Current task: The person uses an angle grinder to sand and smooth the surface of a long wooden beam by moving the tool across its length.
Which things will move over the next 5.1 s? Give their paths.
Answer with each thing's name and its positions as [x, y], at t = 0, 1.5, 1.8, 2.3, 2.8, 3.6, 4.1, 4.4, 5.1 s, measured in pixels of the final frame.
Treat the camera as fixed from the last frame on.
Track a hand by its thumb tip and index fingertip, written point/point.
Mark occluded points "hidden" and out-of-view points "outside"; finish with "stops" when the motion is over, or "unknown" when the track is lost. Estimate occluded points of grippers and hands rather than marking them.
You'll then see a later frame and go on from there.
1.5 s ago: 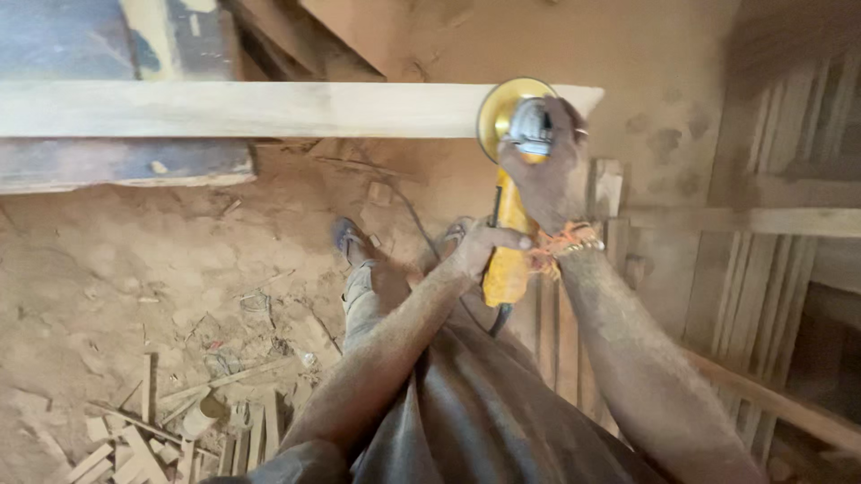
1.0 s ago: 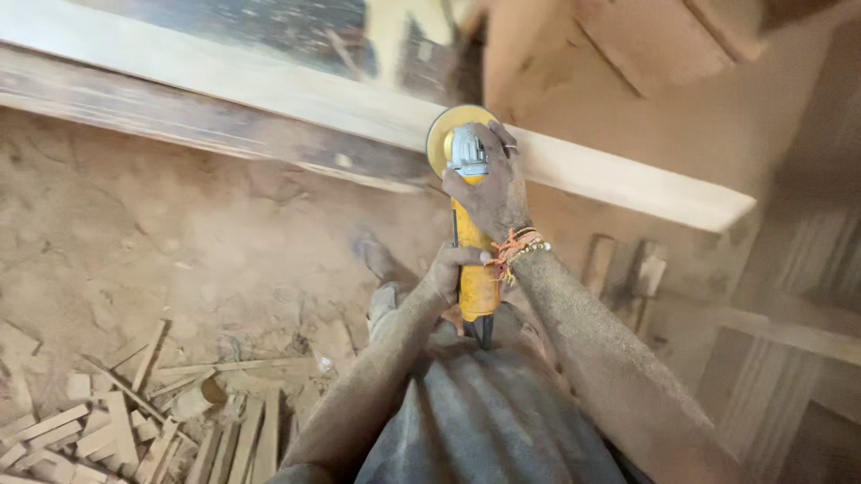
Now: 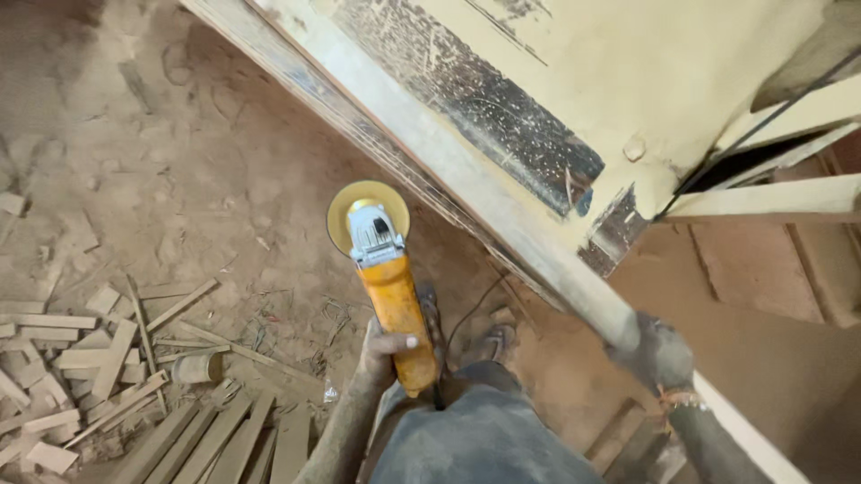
yellow angle grinder: [386, 280] [583, 294] [556, 276] [525, 246] [567, 286] [630, 355] [683, 418] [723, 455] [732, 449]
left hand: [410, 338]/[422, 307] [571, 344]/[582, 337] [545, 320]/[553, 317] [518, 293]/[533, 293] [552, 333]/[567, 326] [608, 401]/[621, 392] [653, 462]/[656, 460] outside outside
right hand: [608, 342]/[637, 306] [587, 271]/[629, 257] [559, 236]/[600, 218] [525, 205]/[573, 190] [574, 243]/[623, 234] [648, 318]/[696, 312] [712, 384]/[760, 383] [759, 430]/[802, 438] [775, 431]/[803, 438]

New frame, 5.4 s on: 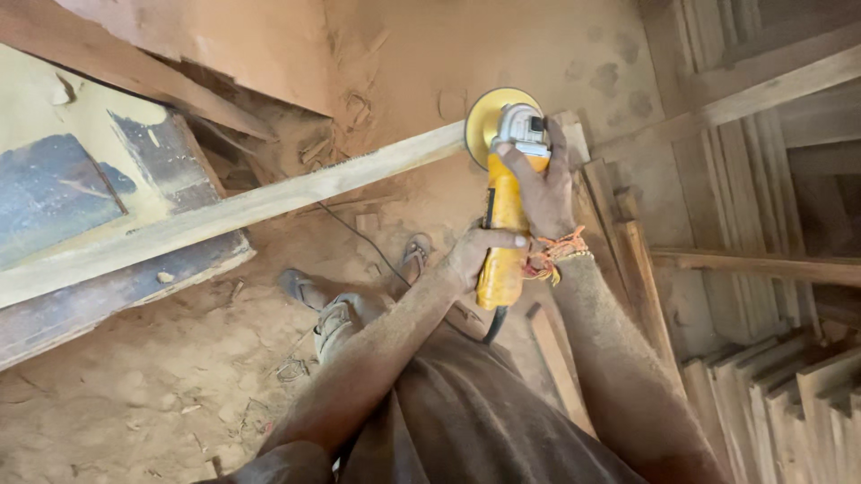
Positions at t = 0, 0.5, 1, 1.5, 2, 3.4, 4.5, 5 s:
yellow angle grinder: [509, 192] [480, 212] [479, 209] [383, 214] [288, 256] [414, 213] [174, 303] [251, 273]
left hand: [519, 241]/[527, 237] [488, 262]/[496, 257] [489, 255]/[500, 245] [409, 260]/[423, 243] [328, 289]/[342, 275] [437, 260]/[450, 237] [227, 329]/[244, 312] [300, 301]/[309, 288]
right hand: [502, 146]/[542, 118] [474, 169]/[512, 140] [474, 164]/[519, 123] [352, 172]/[360, 127] [229, 234]/[229, 181] [394, 166]/[397, 127] [97, 296]/[82, 241] [184, 257]/[181, 206]

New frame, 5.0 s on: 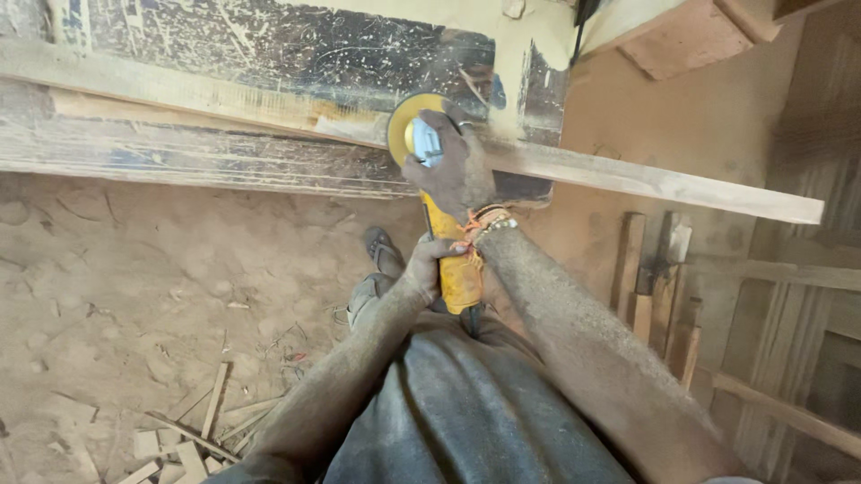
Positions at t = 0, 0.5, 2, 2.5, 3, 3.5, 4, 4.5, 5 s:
yellow angle grinder: [441, 202] [506, 205] [382, 193] [232, 197] [175, 205] [265, 199] [346, 203] [394, 211] [433, 221]
left hand: [460, 246]/[467, 239] [517, 249]/[526, 243] [405, 242]/[414, 227] [262, 239]/[287, 217] [206, 239]/[232, 211] [295, 240]/[318, 216] [371, 246]/[388, 223] [412, 256]/[427, 234] [450, 270]/[463, 252]
right hand: [410, 161]/[427, 115] [486, 156]/[507, 118] [354, 145]/[371, 98] [174, 160]/[223, 102] [92, 174]/[150, 106] [196, 168]/[255, 107] [296, 166]/[349, 115] [355, 174]/[404, 128] [407, 187]/[457, 144]

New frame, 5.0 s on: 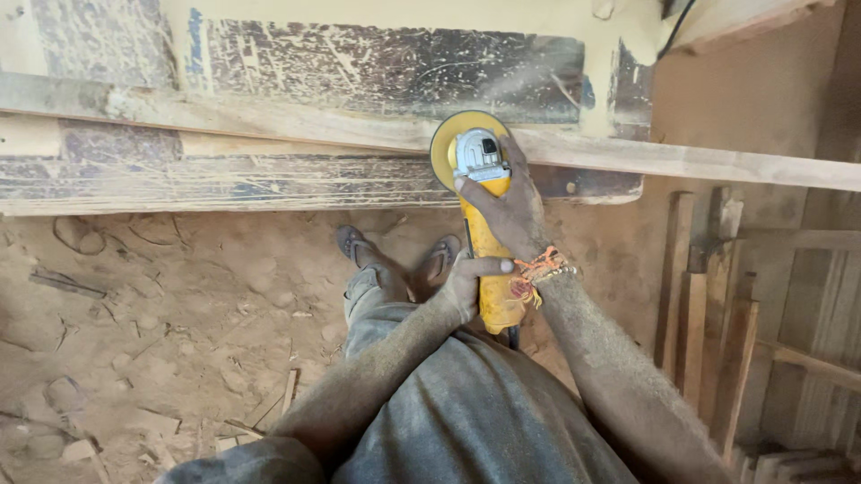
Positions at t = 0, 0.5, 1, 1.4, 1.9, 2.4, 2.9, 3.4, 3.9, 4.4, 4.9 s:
yellow angle grinder: [487, 218] [531, 213] [541, 193] [496, 191] [396, 175] [260, 184] [295, 185] [364, 192] [432, 203] [492, 213] [551, 212]
left hand: [507, 267]/[518, 247] [546, 266]/[552, 254] [557, 244]/[561, 237] [517, 243]/[525, 232] [426, 224]/[434, 211] [299, 230]/[314, 218] [330, 235]/[338, 221] [391, 242]/[399, 231] [450, 254]/[455, 243] [506, 266]/[510, 256] [555, 264]/[560, 257]
right hand: [461, 184]/[509, 136] [517, 175]/[562, 141] [531, 147]/[553, 105] [478, 147]/[496, 104] [365, 129]/[379, 86] [204, 144]/[209, 93] [247, 145]/[258, 98] [330, 146]/[342, 102] [411, 157]/[429, 117] [483, 165]/[504, 131] [553, 164]/[577, 132]

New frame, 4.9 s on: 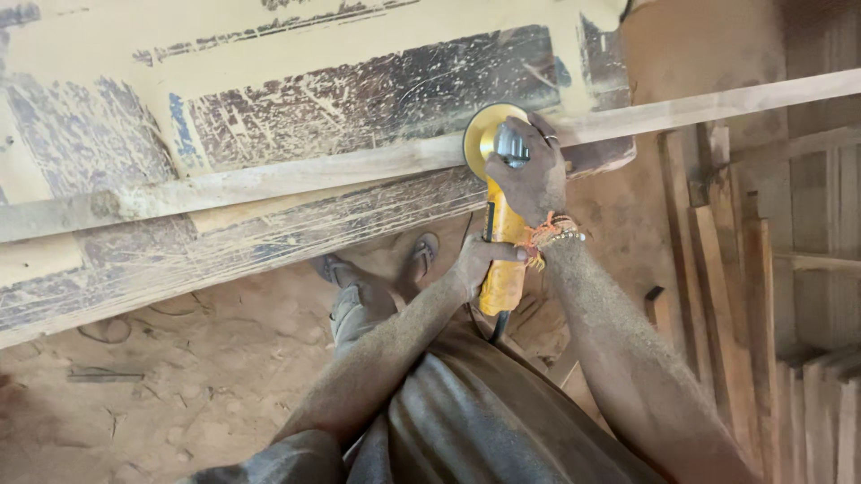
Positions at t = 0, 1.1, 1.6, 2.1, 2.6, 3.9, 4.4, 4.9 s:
yellow angle grinder: [506, 206] [116, 343] [60, 360] [182, 254] [340, 208] [123, 257] [120, 263] [189, 253]
long wooden beam: [350, 167] [325, 193] [283, 173] [314, 173] [329, 163] stops
left hand: [520, 256]/[526, 247] [210, 376]/[201, 325] [159, 381]/[150, 331] [254, 302]/[256, 268] [383, 252]/[386, 228] [177, 285]/[192, 258] [157, 289]/[178, 256] [227, 290]/[246, 259]
right hand: [495, 159]/[514, 123] [307, 221]/[300, 179] [327, 214]/[331, 167] [480, 189]/[487, 139] [299, 195]/[310, 120] [52, 247]/[48, 180] [45, 255]/[82, 177] [120, 244]/[165, 170]

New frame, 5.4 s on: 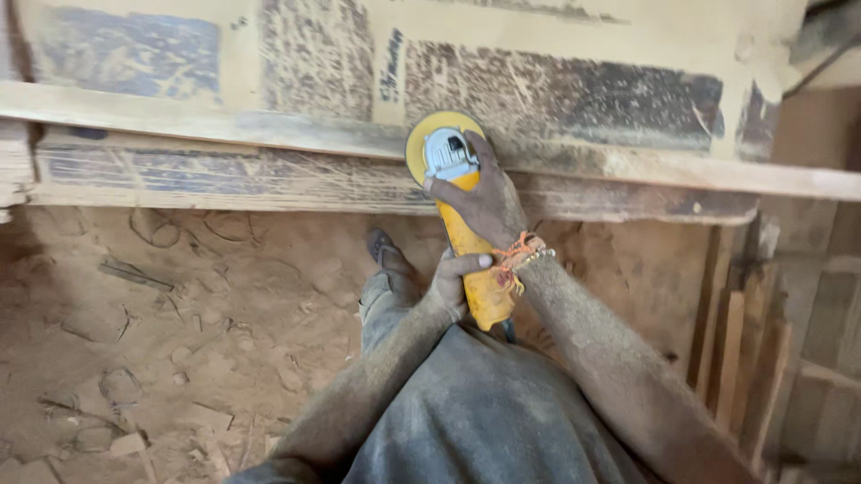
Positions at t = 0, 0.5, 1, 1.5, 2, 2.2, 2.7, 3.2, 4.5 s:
yellow angle grinder: [463, 215] [551, 213] [611, 218] [651, 223] [687, 217] [664, 206] [606, 213] [527, 201] [423, 209]
left hand: [485, 259]/[498, 233] [566, 261]/[572, 237] [621, 268]/[627, 249] [656, 273]/[658, 258] [689, 266]/[685, 259] [670, 253]/[671, 251] [617, 256]/[623, 249] [543, 247]/[551, 230] [449, 250]/[461, 227]
right hand: [430, 184]/[472, 131] [529, 183]/[569, 133] [602, 185]/[634, 141] [648, 187]/[684, 148] [698, 172]/[748, 139] [669, 160]/[699, 125] [601, 164]/[617, 130] [509, 157]/[521, 118] [378, 182]/[422, 125]

